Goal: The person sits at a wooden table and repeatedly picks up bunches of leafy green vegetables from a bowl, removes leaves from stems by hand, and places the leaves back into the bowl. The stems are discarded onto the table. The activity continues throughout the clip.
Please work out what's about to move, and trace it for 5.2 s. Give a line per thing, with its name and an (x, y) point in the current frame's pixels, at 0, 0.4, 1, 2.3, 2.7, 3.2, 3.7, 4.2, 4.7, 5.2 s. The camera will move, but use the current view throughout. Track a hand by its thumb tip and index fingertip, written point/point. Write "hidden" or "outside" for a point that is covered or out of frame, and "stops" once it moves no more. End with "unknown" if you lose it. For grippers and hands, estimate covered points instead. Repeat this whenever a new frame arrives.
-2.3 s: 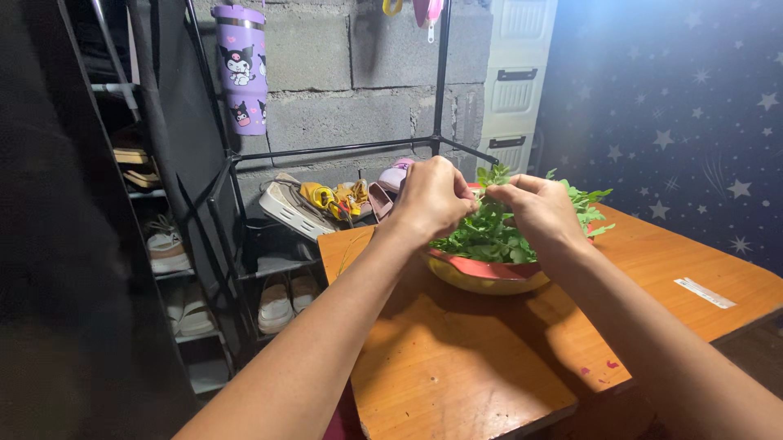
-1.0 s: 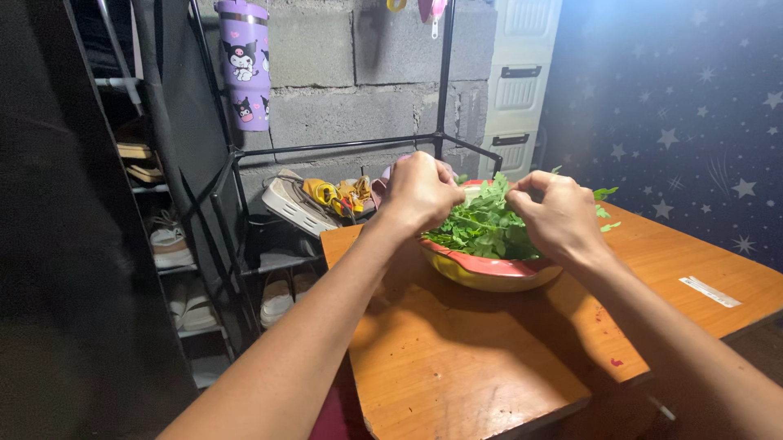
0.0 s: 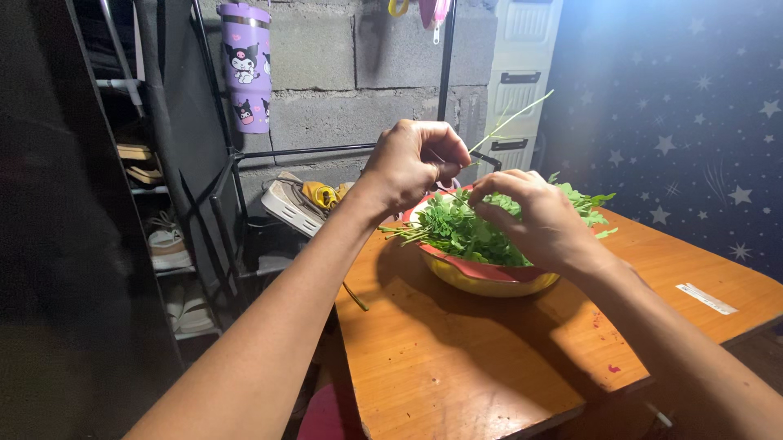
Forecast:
long forked green sprig: (481, 142) (493, 157) (489, 164) (422, 144) (446, 149) (426, 142) (401, 141) (419, 179) (457, 179) (490, 189)
left hand: (461, 170)/(467, 160) (459, 175)/(450, 167) (458, 182)/(457, 183) (410, 178)/(416, 176) (432, 183)/(433, 178) (408, 178)/(416, 175) (385, 176)/(395, 173) (412, 173)/(424, 176) (474, 208)/(464, 202) (509, 208)/(508, 186)
right hand: (480, 210)/(477, 198) (489, 199)/(488, 192) (486, 193)/(493, 195) (473, 179)/(478, 174) (465, 186)/(471, 183) (494, 182)/(505, 181) (522, 172)/(504, 168) (510, 190)/(497, 189) (504, 194)/(493, 193) (524, 196)/(516, 189)

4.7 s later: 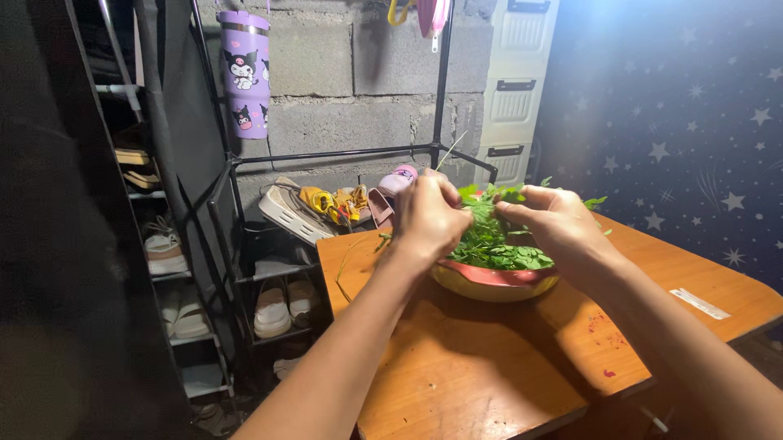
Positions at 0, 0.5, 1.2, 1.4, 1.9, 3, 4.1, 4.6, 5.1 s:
long forked green sprig: (455, 187) (489, 197) (475, 198) (466, 191) (497, 210) (489, 191) (472, 191) (436, 171) (346, 220)
left hand: (472, 216)/(461, 210) (507, 216)/(506, 195) (484, 212)/(479, 195) (476, 199)/(470, 190) (488, 222)/(516, 198) (467, 185)/(480, 186) (464, 102)/(476, 98) (430, 179)/(429, 184) (347, 227)/(347, 238)
right hand: (502, 203)/(491, 202) (522, 204)/(514, 198) (540, 206)/(540, 193) (542, 199)/(542, 194) (534, 212)/(533, 199) (526, 200)/(522, 213) (467, 187)/(463, 177) (474, 173)/(464, 162) (481, 215)/(476, 200)

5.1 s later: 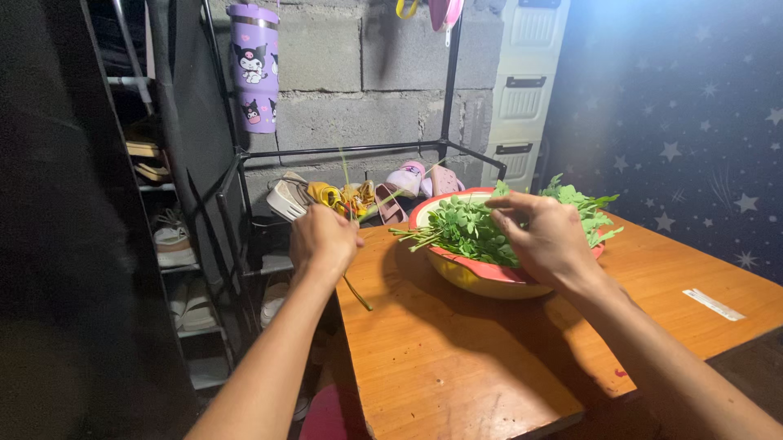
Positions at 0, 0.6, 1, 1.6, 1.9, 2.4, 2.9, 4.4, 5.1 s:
long forked green sprig: (355, 214) (385, 274) (385, 274) (385, 274) (385, 274) (385, 274) (385, 274) hidden hidden
leafy green sprig: hidden hidden hidden (428, 225) (431, 223) (441, 213) (440, 195) (462, 181) (483, 192)
left hand: (356, 221)/(355, 233) (374, 194)/(375, 199) (421, 224)/(421, 219) (397, 218)/(401, 217) (411, 221)/(411, 211) (408, 202)/(409, 197) (422, 167)/(419, 162) (432, 168)/(438, 171) (477, 187)/(474, 178)
right hand: (491, 211)/(486, 196) (494, 218)/(490, 210) (487, 223)/(487, 216) (444, 235)/(448, 232) (440, 247)/(452, 173) (480, 217)/(481, 199) (485, 214)/(482, 212) (495, 186)/(499, 182) (496, 197)/(498, 189)

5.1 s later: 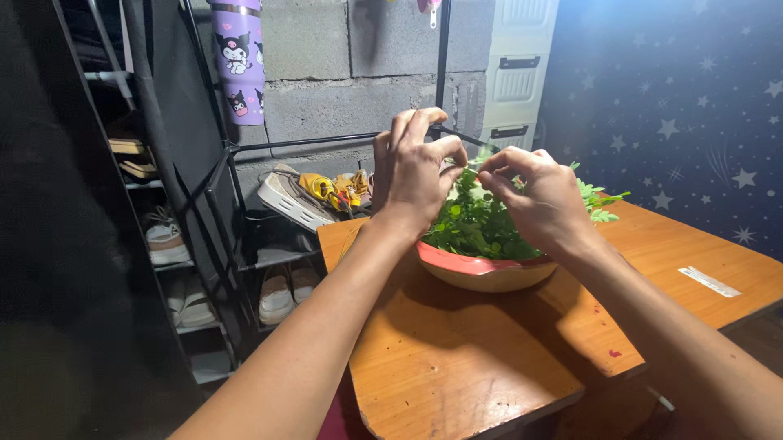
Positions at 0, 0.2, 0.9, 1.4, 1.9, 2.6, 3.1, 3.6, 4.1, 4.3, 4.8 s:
leafy green sprig: (471, 175) (469, 177) (466, 186) (480, 169) (472, 182) (479, 188) (487, 185) (503, 191) (481, 180) (480, 180) (494, 181)
left hand: (465, 170)/(462, 161) (461, 178)/(457, 173) (442, 187)/(446, 183) (440, 177)/(437, 171) (448, 189)/(448, 172) (460, 189)/(457, 178) (483, 182)/(484, 158) (489, 184)/(492, 164) (467, 170)/(468, 155) (472, 174)/(477, 163) (502, 181)/(498, 175)
right hand: (484, 179)/(486, 171) (493, 175)/(497, 168) (496, 179)/(502, 175) (504, 175)/(516, 143) (493, 186)/(497, 182) (492, 186)/(498, 181) (498, 183)/(506, 178) (527, 164)/(520, 166) (508, 172)/(518, 158) (498, 187)/(504, 173) (503, 184)/(511, 177)

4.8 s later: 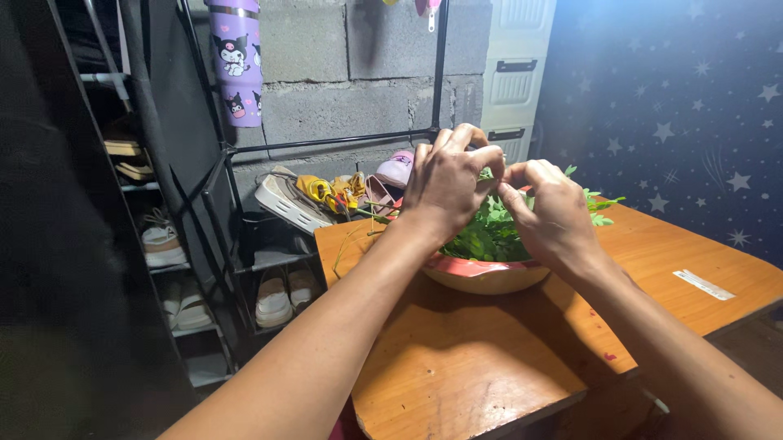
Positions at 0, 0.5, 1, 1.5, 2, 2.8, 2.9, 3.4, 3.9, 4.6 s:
leafy green sprig: (492, 183) (483, 187) (471, 199) (458, 178) (392, 195) hidden hidden hidden hidden hidden
leafy green sprig: hidden hidden hidden hidden hidden (420, 209) (430, 197) (480, 155) (475, 170) (479, 175)
left hand: (500, 183)/(496, 177) (480, 190)/(476, 186) (483, 202)/(483, 172) (459, 181)/(458, 179) (400, 185)/(400, 177) (387, 205)/(382, 203) (397, 192)/(392, 191) (441, 134)/(444, 154) (441, 154)/(452, 176) (474, 172)/(475, 161)
right hand: (500, 186)/(509, 179) (519, 189)/(524, 186) (510, 185)/(517, 179) (518, 192)/(530, 191) (504, 202)/(503, 192) (507, 205)/(499, 199) (506, 204)/(498, 197) (501, 170)/(506, 159) (490, 186)/(497, 175) (485, 174)/(493, 166)

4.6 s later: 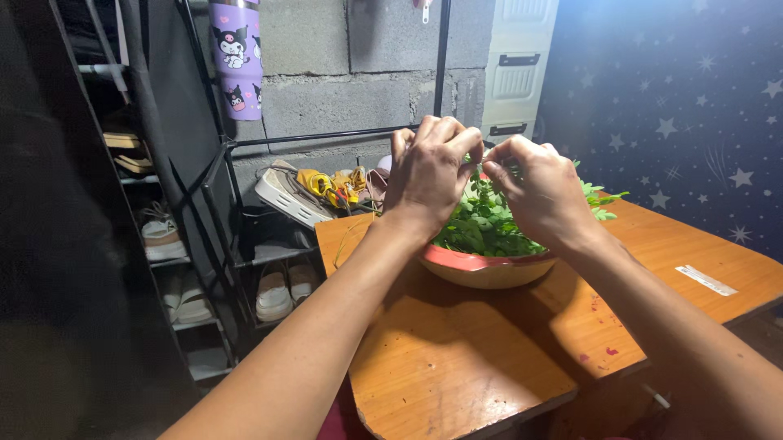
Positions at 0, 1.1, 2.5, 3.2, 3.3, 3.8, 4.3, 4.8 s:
leafy green sprig: (481, 169) (483, 179) (489, 163) (484, 166) (484, 163) (447, 155) (439, 174) (446, 178)
left hand: (475, 166)/(477, 154) (469, 172)/(468, 174) (494, 182)/(492, 175) (495, 181)/(485, 175) (495, 180)/(487, 172) (468, 182)/(463, 174) (458, 192)/(455, 185) (462, 198)/(458, 189)
right hand: (486, 167)/(495, 159) (499, 174)/(502, 168) (508, 177)/(507, 179) (505, 175)/(502, 176) (506, 175)/(502, 179) (522, 176)/(517, 195) (502, 191)/(504, 170) (499, 183)/(502, 168)

